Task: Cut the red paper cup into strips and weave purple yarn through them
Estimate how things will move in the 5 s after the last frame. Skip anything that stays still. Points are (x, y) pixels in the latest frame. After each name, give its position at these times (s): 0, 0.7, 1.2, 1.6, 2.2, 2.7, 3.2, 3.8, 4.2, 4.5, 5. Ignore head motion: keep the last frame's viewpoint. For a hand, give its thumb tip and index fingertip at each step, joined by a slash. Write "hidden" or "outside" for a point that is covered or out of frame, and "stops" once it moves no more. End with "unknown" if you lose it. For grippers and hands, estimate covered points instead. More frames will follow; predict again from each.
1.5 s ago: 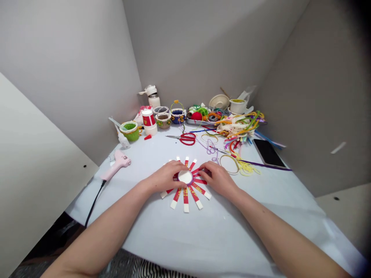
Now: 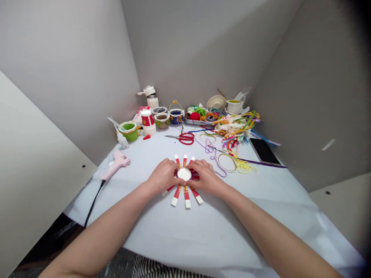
left hand: (188, 182)/(178, 176) (182, 182)/(180, 172) (179, 169)/(175, 172) (181, 173)/(173, 176) (176, 174)/(179, 173) (177, 175)/(181, 175) (182, 185)/(181, 170) (187, 185)/(186, 176) (187, 187)/(186, 173) (186, 185)/(186, 173) (174, 182)/(181, 171)
right hand: (187, 181)/(185, 172) (190, 182)/(186, 172) (190, 180)/(186, 171) (188, 181)/(185, 173) (189, 181)/(186, 172) (191, 179)/(189, 176) (194, 183)/(190, 175) (199, 175)/(200, 179) (200, 176)/(200, 180) (203, 176)/(201, 180) (204, 183)/(200, 187)

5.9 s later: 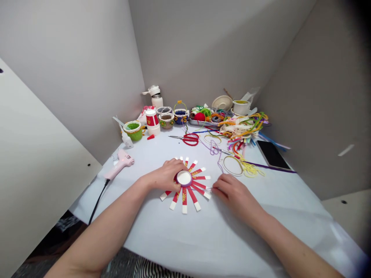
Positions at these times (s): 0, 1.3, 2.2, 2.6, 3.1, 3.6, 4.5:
left hand: (179, 187)/(188, 175) (180, 184)/(193, 173) (181, 186)/(193, 175) (179, 186)/(193, 174) (188, 182)/(192, 168) (183, 185)/(193, 173) (181, 186)/(193, 174)
right hand: (214, 187)/(213, 192) (211, 180)/(207, 182) (206, 176)/(206, 180) (201, 171)/(203, 175) (204, 170)/(204, 174) (217, 197)/(211, 200) (204, 170)/(205, 173)

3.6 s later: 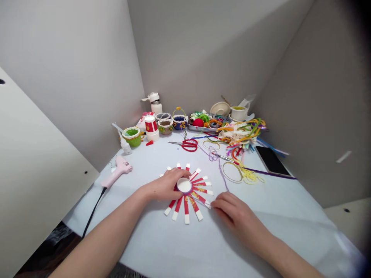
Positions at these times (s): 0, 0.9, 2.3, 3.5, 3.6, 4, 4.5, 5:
left hand: (181, 193)/(192, 181) (179, 194)/(191, 182) (189, 200)/(197, 183) (185, 192)/(199, 182) (185, 192)/(199, 180) (192, 192)/(196, 175) (185, 190)/(196, 179) (183, 192)/(194, 179)
right hand: (217, 206)/(210, 209) (203, 177)/(204, 181) (229, 212)/(219, 213) (206, 176)/(206, 180) (206, 176)/(206, 180) (206, 176)/(206, 179) (218, 191)/(212, 193) (217, 221)/(212, 225)

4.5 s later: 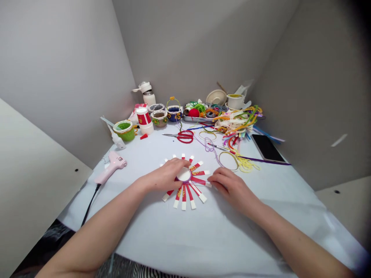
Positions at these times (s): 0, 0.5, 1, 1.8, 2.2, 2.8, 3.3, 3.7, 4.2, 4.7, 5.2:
left hand: (181, 182)/(192, 170) (179, 184)/(190, 171) (180, 183)/(190, 172) (183, 181)/(185, 167) (188, 180)/(183, 170) (183, 183)/(187, 172) (181, 184)/(187, 173) (181, 184)/(187, 173) (188, 183)/(191, 161) (179, 183)/(190, 169) (178, 185)/(190, 173)
right hand: (214, 180)/(208, 183) (213, 209)/(209, 214) (204, 167)/(206, 172) (204, 169)/(206, 173) (204, 169)/(206, 173) (217, 186)/(209, 189) (218, 190)/(212, 194) (204, 167)/(204, 171) (204, 168)/(204, 172) (215, 186)/(207, 187) (217, 192)/(211, 195)

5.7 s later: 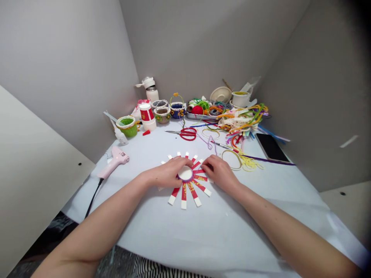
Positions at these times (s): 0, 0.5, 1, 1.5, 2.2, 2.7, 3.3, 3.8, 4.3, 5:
purple yarn: (212, 144) (212, 144) (212, 144) (215, 150) (204, 146) (205, 146) (205, 146) (206, 146) (206, 151) (204, 152)
left hand: (181, 182)/(193, 170) (191, 180)/(191, 162) (184, 177)/(190, 161) (183, 181)/(192, 169) (182, 183)/(192, 169) (183, 180)/(193, 164) (181, 181)/(191, 165) (190, 178)/(188, 165) (189, 183)/(196, 169) (188, 182)/(195, 170)
right hand: (203, 165)/(203, 169) (203, 165)/(203, 169) (215, 173)/(209, 175) (219, 201)/(212, 204) (199, 163)/(200, 166) (203, 169)/(203, 169) (204, 171)/(205, 174) (205, 171)/(206, 174) (218, 194)/(212, 198) (213, 174)/(213, 178)

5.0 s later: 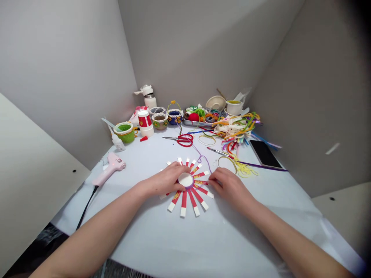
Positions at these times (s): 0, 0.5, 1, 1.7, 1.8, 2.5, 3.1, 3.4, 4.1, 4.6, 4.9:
left hand: (185, 189)/(192, 176) (186, 188)/(195, 172) (187, 189)/(194, 171) (181, 187)/(191, 175) (181, 187)/(192, 176) (185, 188)/(194, 171) (182, 183)/(187, 168) (178, 186)/(186, 173) (178, 187)/(187, 175) (181, 183)/(190, 169) (185, 181)/(186, 164)
right hand: (209, 180)/(210, 184) (204, 172)/(206, 176) (210, 175)/(207, 179) (216, 195)/(213, 200) (211, 185)/(211, 189) (201, 171)/(203, 174) (208, 177)/(203, 181) (212, 206)/(205, 209) (202, 176)/(201, 180) (199, 170)/(199, 173) (199, 169)/(199, 172)

